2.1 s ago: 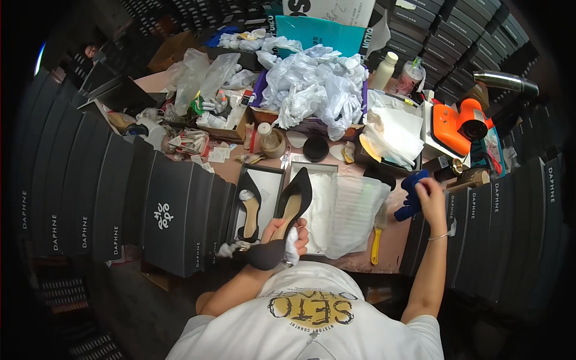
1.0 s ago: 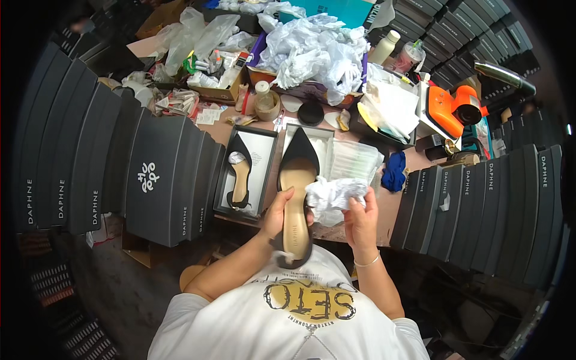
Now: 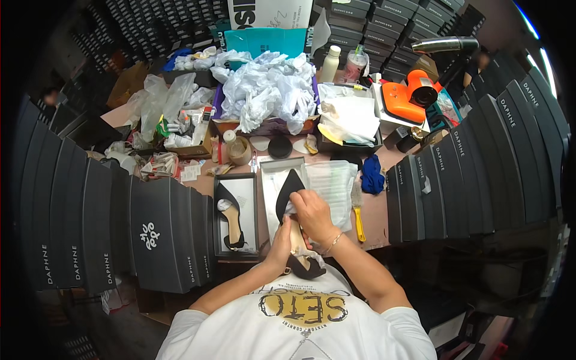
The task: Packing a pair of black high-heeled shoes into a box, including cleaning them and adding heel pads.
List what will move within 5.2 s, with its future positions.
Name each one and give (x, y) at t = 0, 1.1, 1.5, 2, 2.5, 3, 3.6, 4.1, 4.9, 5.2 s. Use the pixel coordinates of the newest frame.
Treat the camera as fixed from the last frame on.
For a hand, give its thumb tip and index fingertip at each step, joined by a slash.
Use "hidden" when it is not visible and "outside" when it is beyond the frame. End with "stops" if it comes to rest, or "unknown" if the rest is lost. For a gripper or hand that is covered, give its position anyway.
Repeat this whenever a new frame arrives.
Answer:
black pointed high-heeled shoe: (293, 220) (223, 246) (232, 278) (288, 253) (238, 249) (241, 283) (239, 264) (243, 251) (301, 205) (290, 192)
crumpled white tissue wad: (292, 206) hidden hidden hidden hidden hidden hidden hidden hidden (291, 185)
black cleaning pad: (347, 157) (347, 157) (347, 157) (340, 164) (304, 218) (267, 298) (312, 250) (311, 236) (309, 216) (257, 196)
left hand: (283, 215)/(306, 230) (263, 226)/(275, 225) (288, 230)/(295, 233) (242, 218)/(265, 216) (236, 232)/(254, 226) (215, 261)/(236, 254) (241, 265)/(257, 255) (242, 251)/(249, 246) (287, 239)/(294, 239) (229, 226)/(222, 219)
right hand: (297, 214)/(294, 202) (247, 236)/(225, 219) (255, 255)/(232, 255) (354, 171)/(349, 163) (322, 231)/(307, 214) (283, 306)/(267, 296) (321, 261)/(314, 240) (308, 275)/(295, 273) (326, 223)/(315, 205) (312, 212)/(308, 204)

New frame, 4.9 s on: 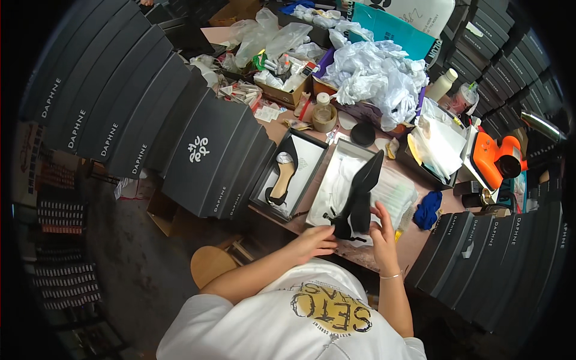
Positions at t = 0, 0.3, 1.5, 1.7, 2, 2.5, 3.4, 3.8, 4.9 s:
black pointed high-heeled shoe: (357, 198) (353, 180) stops
black pointed high-heeled shoe: (284, 171) (284, 171) (311, 160) (305, 177) (268, 211) (295, 204) (289, 198) (333, 173) (304, 204)
black cleaning pad: (360, 212) (323, 166) (332, 156) (328, 158) (351, 159) (316, 190) (312, 187) (334, 206) (365, 129)
left hand: (327, 221)/(331, 225) (280, 179)/(278, 169) (282, 168)/(295, 169) (301, 186)/(322, 200) (307, 180)/(323, 196) (306, 174)/(318, 178) (300, 172)/(307, 168) (310, 206)/(305, 185) (305, 169)/(328, 179)
right hand: (371, 229)/(371, 207) (363, 211)/(364, 201) (318, 166)/(326, 154) (315, 176)/(327, 158) (356, 179)/(358, 158) (321, 210)/(321, 191) (310, 206)/(309, 193) (325, 192)/(323, 186) (370, 143)/(370, 130)

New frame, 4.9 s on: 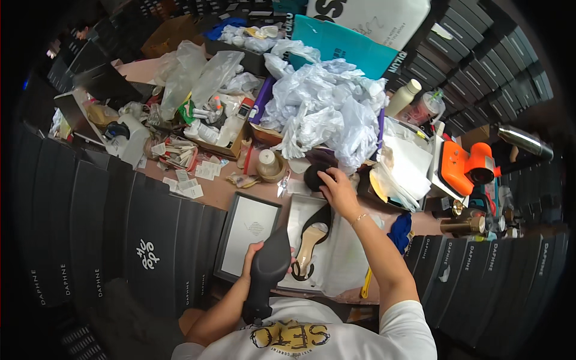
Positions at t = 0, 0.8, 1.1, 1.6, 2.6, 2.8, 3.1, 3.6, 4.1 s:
black pointed high-heeled shoe: (311, 239) (311, 239) (311, 239) (311, 239) (311, 239) (314, 239) (308, 244) (287, 282) (285, 255)
black pointed high-heeled shoe: (267, 273) (271, 280) (271, 287) (260, 287) (251, 243) (260, 221) stops
black cleaning pad: (317, 176) (283, 274) (271, 283) (268, 265) (343, 245) (353, 252) (357, 258) (292, 239) (319, 179)
left hand: (259, 241)/(285, 243) (267, 247)/(288, 243) (263, 258)/(285, 262) (253, 249)/(283, 253) (265, 229)/(260, 208) (308, 254)/(311, 229) (305, 259)/(305, 231) (293, 297)/(294, 291) (292, 280)/(293, 273)
right hand: (324, 189)/(322, 175) (280, 270)/(287, 269) (270, 280)/(279, 280) (263, 279)/(267, 273) (343, 240)/(343, 237) (355, 247)/(354, 244) (360, 255)/(360, 246) (290, 250)/(298, 249) (322, 176)/(323, 170)

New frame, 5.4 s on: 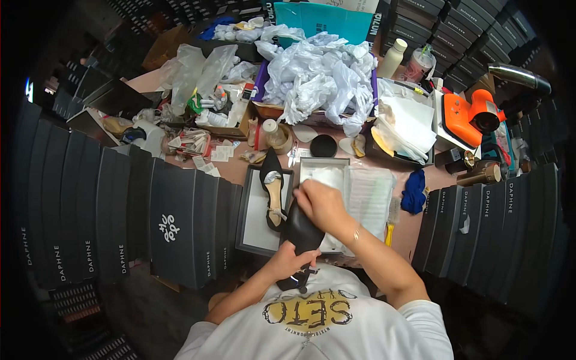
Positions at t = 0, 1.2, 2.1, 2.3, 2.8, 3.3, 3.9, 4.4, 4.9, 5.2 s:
black pointed high-heeled shoe: (300, 236) (292, 230) (303, 208) (303, 201) (312, 187) (335, 201) (320, 229) (318, 213) (316, 217) (314, 220)
black pointed high-heeled shoe: (274, 189) (274, 189) (274, 189) (274, 189) (274, 189) (266, 193) (272, 236) (279, 218) (282, 221) (279, 226)
black cleaning pad: (296, 194) (293, 208) (348, 220) (357, 179) (351, 156) stops
left hand: (315, 252)/(315, 250) (308, 253)/(309, 247) (307, 230)/(316, 227) (308, 219)/(316, 216) (310, 216)/(313, 202) (270, 200)/(276, 198) (269, 242)/(283, 271) (280, 229)/(294, 239) (280, 216)/(304, 217) (275, 218)/(303, 220)
right hand: (294, 201)/(304, 201) (298, 217)/(299, 211) (350, 212)/(351, 207) (356, 176)/(361, 169) (308, 230)/(306, 220) (325, 232)/(327, 228) (320, 264)/(316, 256) (316, 245)/(313, 240) (320, 231)/(313, 231) (319, 236)/(311, 234)

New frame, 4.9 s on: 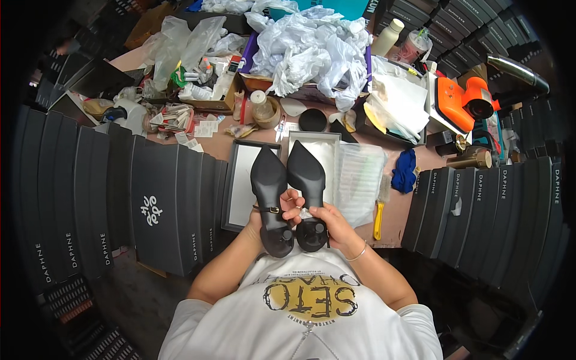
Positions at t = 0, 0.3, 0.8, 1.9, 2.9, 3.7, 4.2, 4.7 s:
black pointed high-heeled shoe: (308, 193) (306, 196) (311, 188) (391, 240) (376, 249) (333, 266) (326, 265) (336, 232)
black pointed high-heeled shoe: (272, 198) (269, 204) (245, 181) (239, 173) stops
translucent white shoe bag: (325, 171) (325, 171) (325, 171) (309, 171) (311, 188) (314, 213) (307, 210) (341, 222)
translucent white shoe bag: hidden hidden hidden hidden (315, 310) (315, 310) (296, 321) (292, 280)
left hand: (269, 193)/(295, 194) (263, 196)/(294, 197) (246, 196)/(241, 182) (312, 201)/(315, 197) (280, 211)/(274, 184) (291, 230)/(298, 222) (313, 246)/(314, 240) (328, 303)/(333, 301)
right hand: (311, 209)/(303, 209) (309, 214)/(301, 213) (307, 212)/(303, 208) (358, 276)/(367, 253) (353, 287)/(354, 268) (349, 275)/(326, 254) (351, 282)/(320, 263) (325, 237)/(340, 225)

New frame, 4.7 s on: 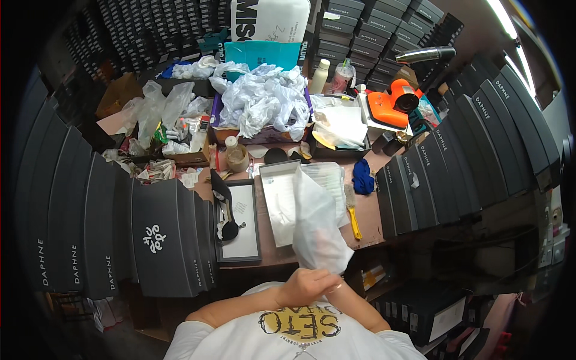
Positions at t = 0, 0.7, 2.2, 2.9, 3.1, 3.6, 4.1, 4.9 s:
black pointed high-heeled shoe: (317, 229) (236, 196) hidden hidden hidden hidden hidden hidden
black pointed high-heeled shoe: (223, 205) hidden (219, 199) (279, 215) (286, 213) (303, 241) (333, 299) (320, 350)
translucent white shoe bag: (319, 223) (227, 191) (367, 214) stops
translucent white shoe bag: (289, 248) (275, 224) (216, 277) (300, 237) (311, 233) (319, 263) (296, 348) (293, 359)
left hand: (333, 286)/(336, 280) (263, 231)/(247, 220) (240, 294)/(234, 295) (261, 226)/(268, 233) (269, 220)/(271, 228) (295, 252)/(294, 251) (287, 347)/(282, 334) (296, 343)/(297, 334)
right hand: (309, 237)/(318, 222) (308, 244)/(312, 206) (233, 241)/(227, 232) (325, 207)/(307, 208) (326, 211)/(311, 212) (314, 234)/(301, 250) (333, 297)/(318, 294) (320, 345)/(306, 342)

